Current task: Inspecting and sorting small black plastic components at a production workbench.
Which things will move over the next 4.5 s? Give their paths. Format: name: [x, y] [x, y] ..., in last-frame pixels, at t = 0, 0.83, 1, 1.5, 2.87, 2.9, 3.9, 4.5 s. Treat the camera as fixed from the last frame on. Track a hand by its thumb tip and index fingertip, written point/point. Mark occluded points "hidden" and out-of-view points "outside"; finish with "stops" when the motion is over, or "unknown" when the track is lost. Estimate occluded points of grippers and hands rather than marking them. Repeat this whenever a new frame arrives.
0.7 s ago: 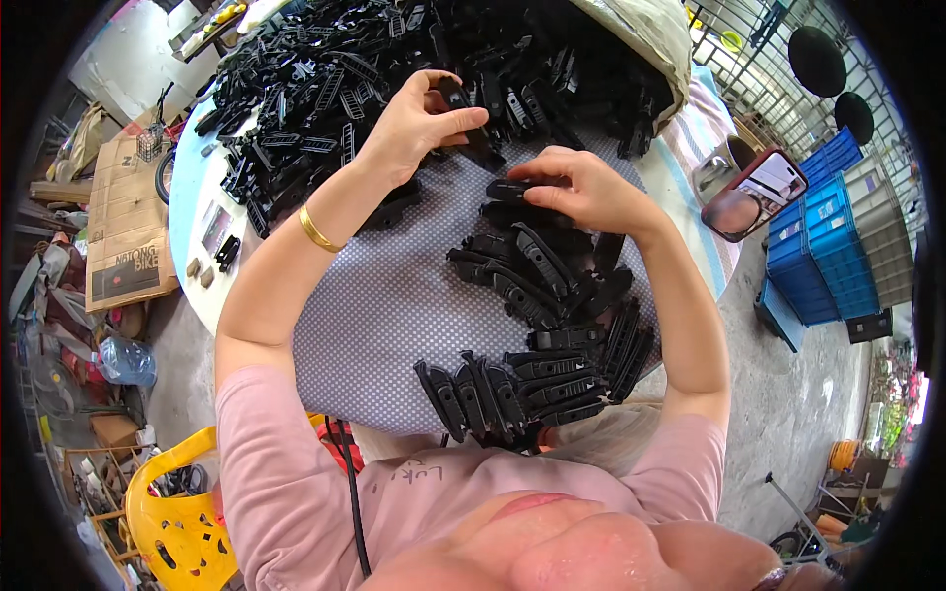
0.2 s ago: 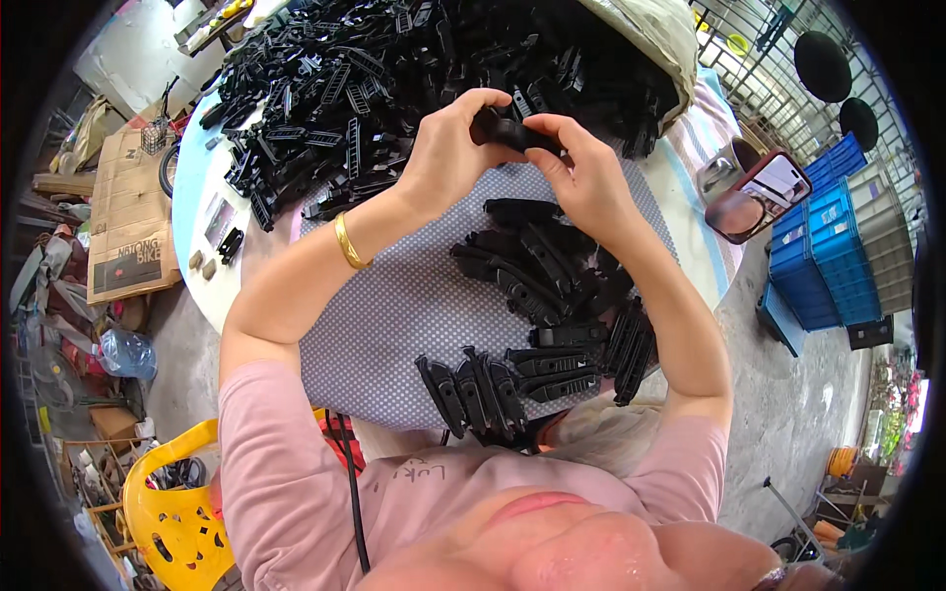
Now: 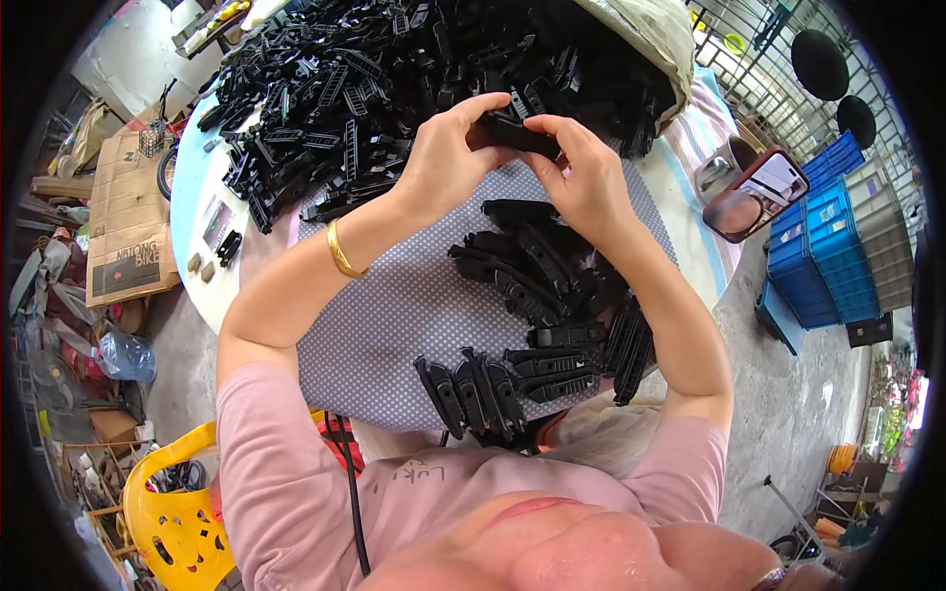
black plastic slotted strip: [491, 133] [513, 126] [531, 127] [521, 129] hidden hidden hidden hidden
black plastic curved cover: [522, 137] [535, 136] [546, 132] [534, 133] hidden hidden hidden hidden
black plastic curved cover: hidden hidden hidden hidden [533, 181] [535, 182] [534, 144] [535, 137]
left hand: [504, 153]/[500, 101] [513, 144]/[515, 112] [510, 140]/[519, 106] [510, 148]/[517, 113] [434, 145]/[433, 139] [438, 138]/[438, 133] [501, 141]/[513, 114] [511, 143]/[519, 114]
right hand: [530, 153]/[532, 121] [526, 160]/[532, 120] [529, 156]/[545, 102] [540, 150]/[542, 127] [539, 193]/[539, 167] [539, 191]/[537, 163] [530, 159]/[527, 121] [526, 170]/[534, 128]

